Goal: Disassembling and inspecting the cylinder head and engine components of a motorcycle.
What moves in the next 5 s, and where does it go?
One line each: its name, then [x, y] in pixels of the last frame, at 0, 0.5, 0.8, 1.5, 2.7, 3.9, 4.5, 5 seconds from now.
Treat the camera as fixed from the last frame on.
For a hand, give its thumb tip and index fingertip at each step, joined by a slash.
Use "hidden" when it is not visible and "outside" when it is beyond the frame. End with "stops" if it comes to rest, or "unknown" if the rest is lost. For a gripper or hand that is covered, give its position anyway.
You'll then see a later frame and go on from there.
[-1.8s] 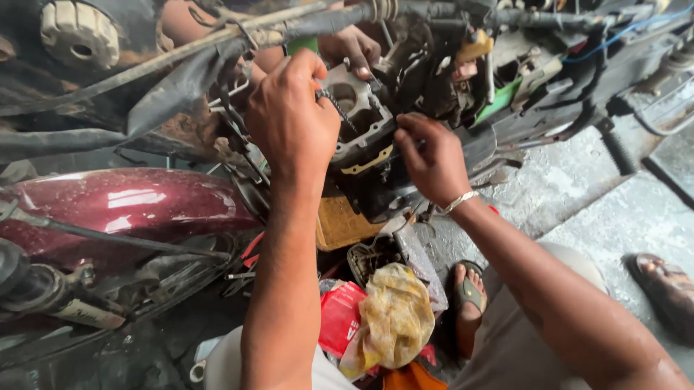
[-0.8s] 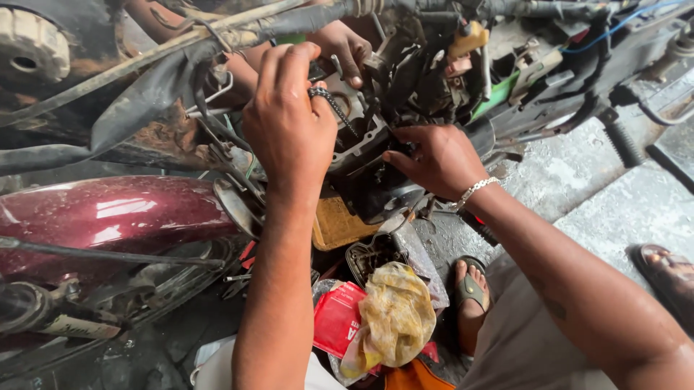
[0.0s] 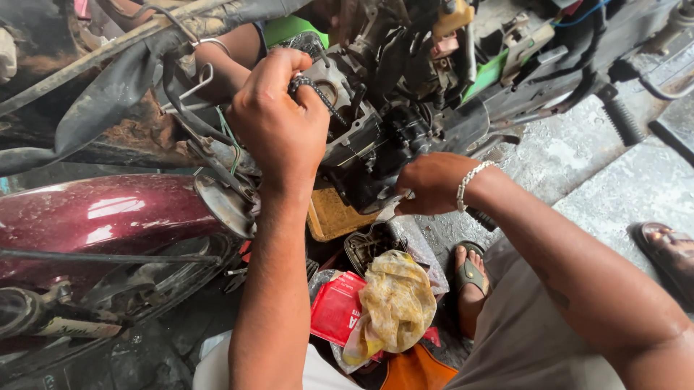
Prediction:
metal timing chain: [314, 90] [312, 100] [305, 109] [287, 120] [288, 118] [293, 138] [281, 138] [273, 136]
stained yellow rag: [393, 304] [393, 304] [393, 304] [393, 304] [393, 304] [393, 304] [397, 296] [361, 165]
left hand: [289, 82]/[301, 64] [296, 95]/[285, 70] [289, 100]/[281, 78] [274, 117]/[260, 92] [273, 116]/[257, 92] [267, 127]/[270, 110] [257, 133]/[264, 123] [253, 133]/[267, 126]
right hand: [399, 212]/[406, 202] [381, 206]/[380, 187] [375, 167]/[383, 158] [388, 75]/[365, 59] [363, 53]/[376, 100] [387, 294]/[382, 281] [405, 327]/[393, 312] [393, 139]/[399, 146]

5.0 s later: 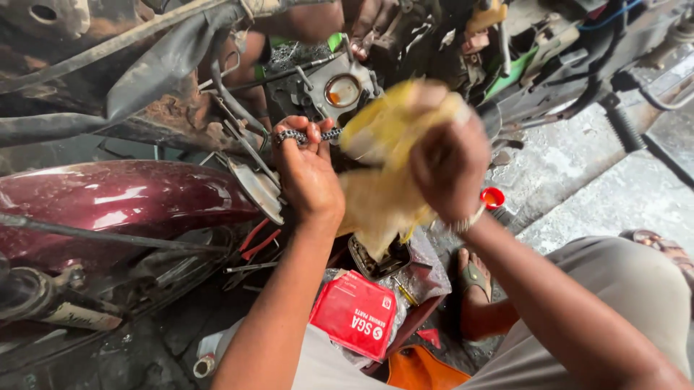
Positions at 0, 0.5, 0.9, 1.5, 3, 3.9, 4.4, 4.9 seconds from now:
metal timing chain: [305, 135] [312, 139] [307, 134] [304, 143] [324, 163] [329, 149] [321, 153] hidden
stained yellow rag: [390, 168] [373, 172] [373, 159] [441, 291] [490, 275] [445, 231] [419, 173] [339, 146]
left hand: [286, 132]/[300, 126] [290, 132]/[306, 133] [284, 131]/[299, 130] [270, 144]/[286, 131] [327, 186]/[317, 171] [350, 143]/[329, 147] [340, 140]/[324, 152] [332, 152]/[324, 149]
right hand: [423, 143]/[430, 149] [377, 113]/[385, 88] [380, 102]/[388, 107] [443, 347]/[415, 289] [428, 207]/[424, 178] [447, 205]/[433, 165] [433, 114]/[429, 91] [331, 88]/[328, 64]

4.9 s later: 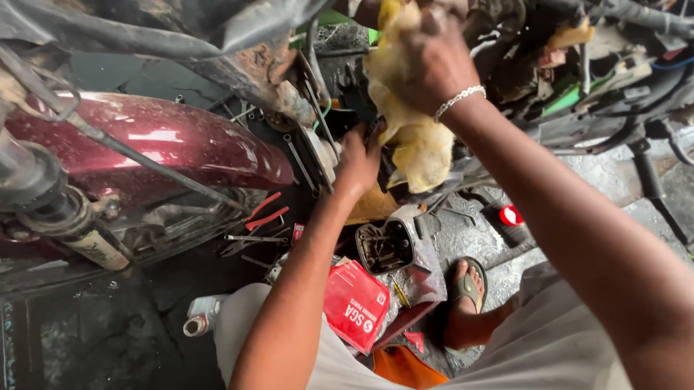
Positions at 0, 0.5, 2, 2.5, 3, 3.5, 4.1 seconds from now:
metal timing chain: hidden hidden [385, 125] [385, 123] [385, 121] [387, 119] [398, 131]
stained yellow rag: [412, 119] [425, 129] [447, 178] [437, 171] [434, 170] [474, 211] [463, 306]
left hand: [380, 130]/[369, 127] [383, 127]/[376, 139] [412, 132]/[379, 137] [412, 127]/[393, 129] [410, 127]/[394, 128] [416, 125]/[395, 130] [415, 141]/[388, 150]
right hand: [402, 64]/[405, 39] [406, 89]/[400, 90] [455, 106]/[466, 100] [442, 84]/[448, 116] [448, 84]/[453, 97] [445, 229]/[444, 224] [376, 327]/[388, 317]

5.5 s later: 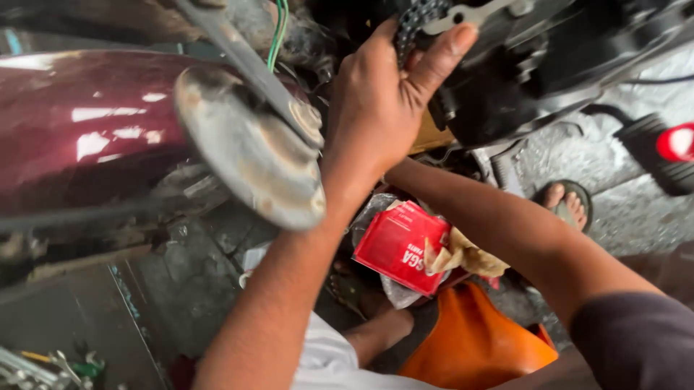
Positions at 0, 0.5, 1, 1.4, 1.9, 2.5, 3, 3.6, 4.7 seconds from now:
metal timing chain: [418, 22] outside outside outside outside [381, 11] [390, 18] [384, 14] [371, 20]
T-handle socket wrench: hidden hidden hidden hidden hidden [341, 157] [429, 210] [618, 25] outside
left hand: [466, 41]/[433, 47] outside/[438, 35] outside/[427, 9] outside/[425, 32] outside [431, 20]/[394, 23] [440, 25]/[405, 18] [433, 28]/[367, 4] [418, 34]/[366, 48]
right hand: [361, 182]/[364, 182] [336, 183]/[340, 183] [352, 191]/[355, 189] [347, 183]/[350, 181] [264, 123]/[271, 122] [344, 174]/[349, 168] [556, 332]/[553, 321] outside unknown

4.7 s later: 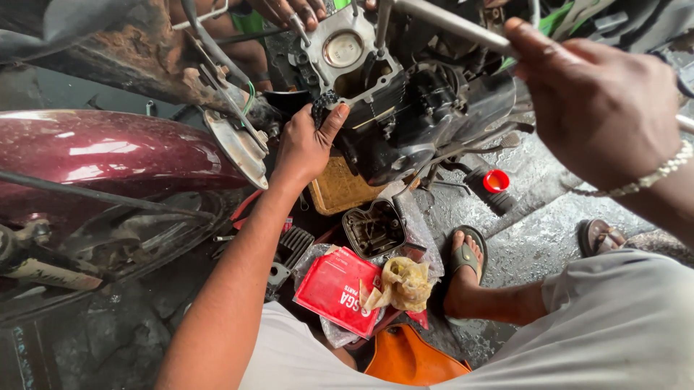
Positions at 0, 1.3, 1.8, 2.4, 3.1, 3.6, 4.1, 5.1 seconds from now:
T-handle socket wrench: [466, 29] [467, 36] [506, 25] [503, 25] [513, 26] [462, 37] [459, 43] [398, 70]
left hand: [345, 109]/[322, 121] [342, 104]/[310, 101] [339, 100]/[327, 106] [341, 96]/[326, 101] [339, 96]/[328, 107] [338, 99]/[328, 112] [336, 100]/[327, 107] [323, 100]/[320, 122]
right hand: [520, 73]/[505, 31] [521, 81]/[505, 44] [537, 67]/[516, 29] [527, 69]/[515, 43] [521, 82]/[511, 52] [506, 82]/[492, 41] [508, 88]/[493, 51] [459, 108]/[434, 67]

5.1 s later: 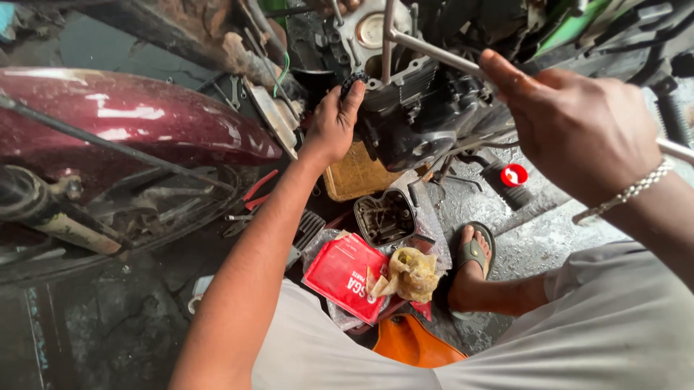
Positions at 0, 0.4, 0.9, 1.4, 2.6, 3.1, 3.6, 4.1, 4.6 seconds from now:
T-handle socket wrench: [445, 56] [439, 67] [526, 32] [502, 43] [421, 4] [568, 110] [421, 16] [401, 33] [462, 90]
left hand: [358, 86]/[351, 108] [361, 87]/[357, 107] [359, 86]/[355, 109] [362, 85]/[354, 107] [360, 86]/[353, 101] [363, 86]/[353, 107] [364, 87]/[354, 104] [367, 85]/[356, 104] [363, 88]/[348, 92]
right hand: [502, 96]/[481, 54] [503, 111]/[475, 69] [578, 87]/[566, 39] [554, 87]/[541, 42] [465, 44]/outside [470, 24]/outside [448, 50]/[435, 5] [441, 90]/[425, 60] [537, 125]/[508, 92]

